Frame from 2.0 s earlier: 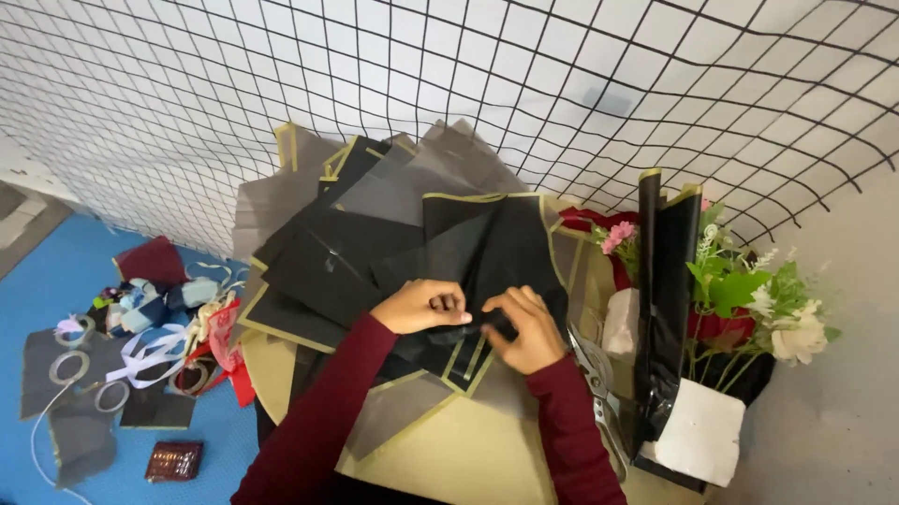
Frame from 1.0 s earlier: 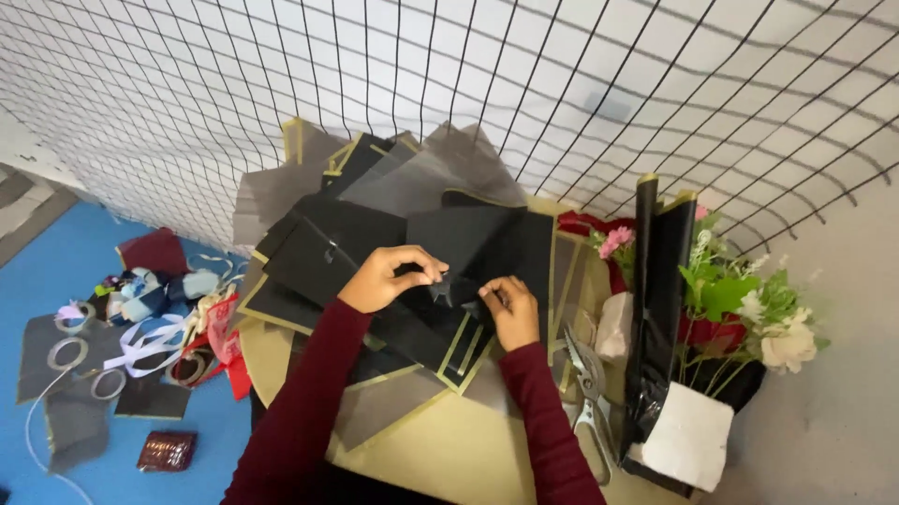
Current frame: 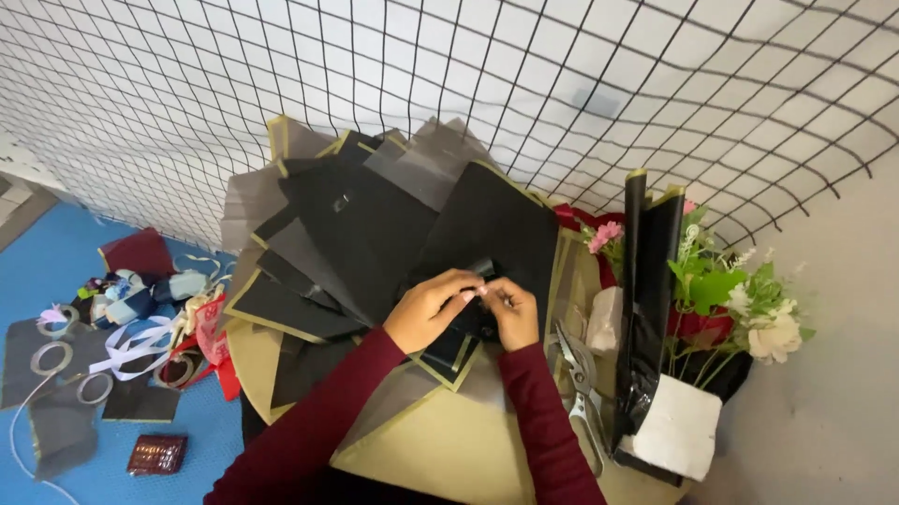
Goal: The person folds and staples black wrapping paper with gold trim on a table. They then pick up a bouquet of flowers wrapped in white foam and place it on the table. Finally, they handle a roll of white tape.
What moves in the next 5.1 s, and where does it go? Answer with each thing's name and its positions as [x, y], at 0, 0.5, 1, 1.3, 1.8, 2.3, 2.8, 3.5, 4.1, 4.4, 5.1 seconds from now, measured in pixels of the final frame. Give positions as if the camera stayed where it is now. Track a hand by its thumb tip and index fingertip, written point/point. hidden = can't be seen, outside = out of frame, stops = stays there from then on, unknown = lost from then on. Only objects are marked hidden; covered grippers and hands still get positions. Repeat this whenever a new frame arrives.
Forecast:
black wrapping sheet with gold trim: [489, 241] [471, 234] [455, 227] [430, 234] [425, 242] stops
left hand: [469, 289]/[484, 281] [458, 290]/[459, 282] [430, 263]/[407, 223] [439, 296]/[408, 241] [463, 329]/[463, 275] [463, 328]/[462, 277] [463, 331]/[465, 276] [464, 329]/[455, 272] stops
right hand: [479, 288]/[479, 293] [512, 293]/[518, 309] [508, 285]/[507, 290] [504, 279]/[501, 302] [502, 280]/[496, 294] [503, 293]/[503, 297] [499, 289]/[487, 285] [477, 288]/[479, 288] stops

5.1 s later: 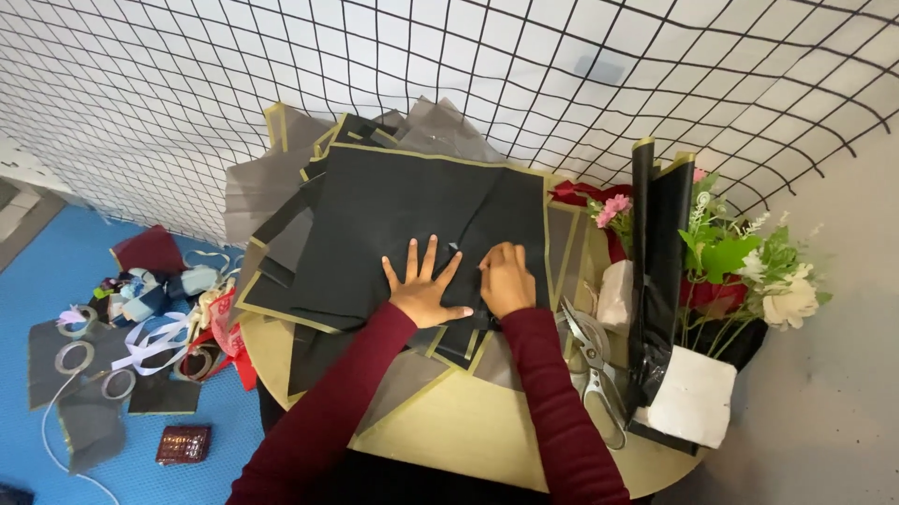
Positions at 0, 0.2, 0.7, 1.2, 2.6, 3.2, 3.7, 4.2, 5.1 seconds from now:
left hand: [469, 310]/[459, 256] [468, 312]/[457, 256] [469, 311]/[458, 256] [471, 312]/[458, 256] [473, 313]/[485, 275] [473, 315]/[481, 273] stops
right hand: [486, 269]/[486, 273] [534, 256]/[534, 253] [486, 264]/[492, 268] [532, 263]/[542, 251] [513, 270]/[505, 285] [484, 295]/[489, 292] [483, 295]/[488, 295] [480, 301]/[491, 294] [550, 262]/[560, 263]

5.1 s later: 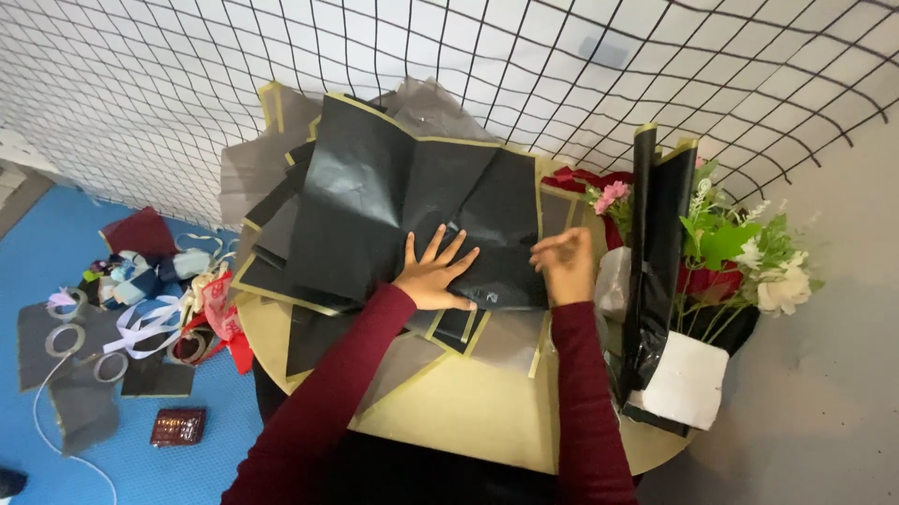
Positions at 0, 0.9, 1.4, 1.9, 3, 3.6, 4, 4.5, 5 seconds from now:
right hand: [547, 244]/[558, 245] [469, 295]/[486, 295] [467, 296]/[487, 295] [463, 298]/[487, 297] [465, 297]/[483, 295] [476, 294]/[466, 287] [479, 296]/[472, 295] stops

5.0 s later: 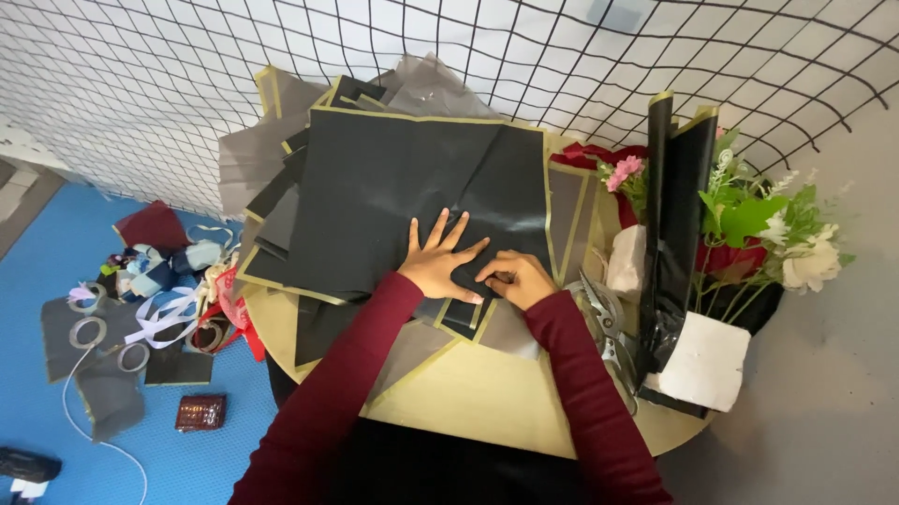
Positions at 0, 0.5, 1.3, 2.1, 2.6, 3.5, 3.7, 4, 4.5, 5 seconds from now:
scrap of clear tape: hidden hidden hidden hidden [515, 273] [547, 257] [532, 251] [515, 239] [525, 248] [529, 242]
left hand: [484, 303]/[482, 246] [483, 303]/[484, 244] [484, 303]/[484, 245] [483, 304]/[484, 247] [480, 305]/[484, 241] [539, 271]/[546, 246] [526, 255]/[525, 255] [508, 247]/[504, 245] [517, 246]/[523, 241] [512, 238]/[524, 233]
right hand: [488, 283]/[481, 280] [488, 283]/[480, 280] [483, 281]/[481, 279] [482, 281]/[483, 279] [524, 266]/[524, 265] [575, 226]/[550, 245] [578, 227]/[537, 244] [531, 242]/[519, 237] [525, 247]/[529, 241] [538, 242]/[530, 237]

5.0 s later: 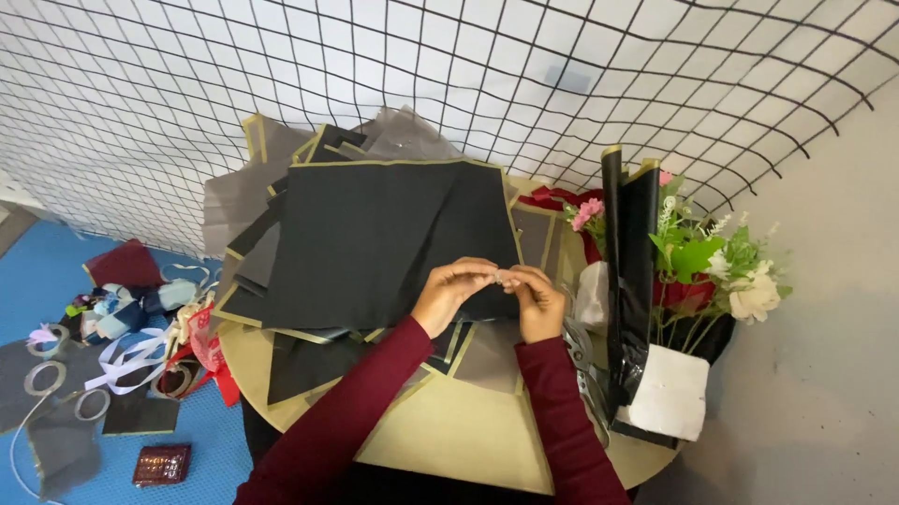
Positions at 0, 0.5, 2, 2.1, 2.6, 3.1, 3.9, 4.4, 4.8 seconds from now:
black wrapping sheet with gold trim: [391, 244] [391, 244] [391, 244] [391, 244] [391, 244] [391, 244] [461, 249] [476, 254] [413, 247]
flower bouquet with white foam base and black wrap: [666, 304] [666, 304] [583, 228] [571, 224] [566, 235] [511, 227] [631, 267] stops
scrap of clear tape: [501, 276] [486, 287] hidden hidden hidden [679, 378] stops
left hand: [485, 273]/[495, 268] [481, 277]/[489, 277] [554, 326]/[523, 274] [542, 321]/[511, 269] [509, 329]/[492, 263] [484, 288]/[487, 258] [493, 336]/[489, 276] [437, 248]/[440, 227] [434, 288]/[411, 237]
right hand: [509, 277]/[502, 272] [487, 287]/[490, 285] [665, 377]/[669, 382] [680, 380]/[679, 381] [556, 338]/[579, 272] [508, 312]/[535, 257] [625, 306]/[657, 313] [475, 307]/[523, 279] [493, 309]/[535, 267]

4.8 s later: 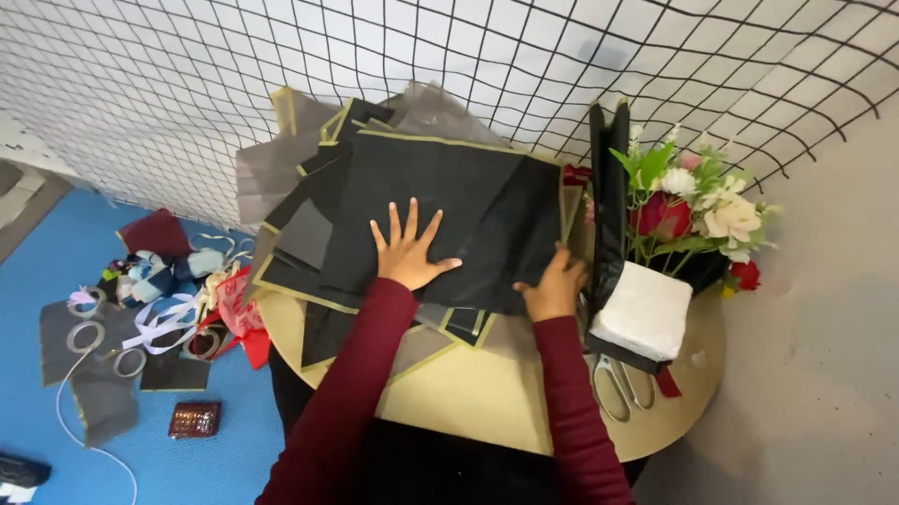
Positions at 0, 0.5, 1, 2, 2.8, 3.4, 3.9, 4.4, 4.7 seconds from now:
black wrapping sheet with gold trim: [442, 222] [438, 222] [435, 222] [426, 227] [420, 231] [427, 228] [467, 217] stops
left hand: [459, 264]/[438, 213] [461, 260]/[473, 234] [468, 269]/[475, 246] [475, 269]/[495, 245] [525, 203]/[527, 181] [370, 244]/[337, 214] [464, 269]/[452, 232] [448, 258]/[433, 226] [444, 255]/[423, 222]
right hand: [516, 286]/[558, 246] [523, 273]/[529, 257] [489, 258]/[517, 236] [468, 302]/[477, 276] [465, 302]/[476, 275] [448, 285]/[480, 273] [448, 299]/[483, 268] [445, 277]/[483, 247] [446, 282]/[485, 247]

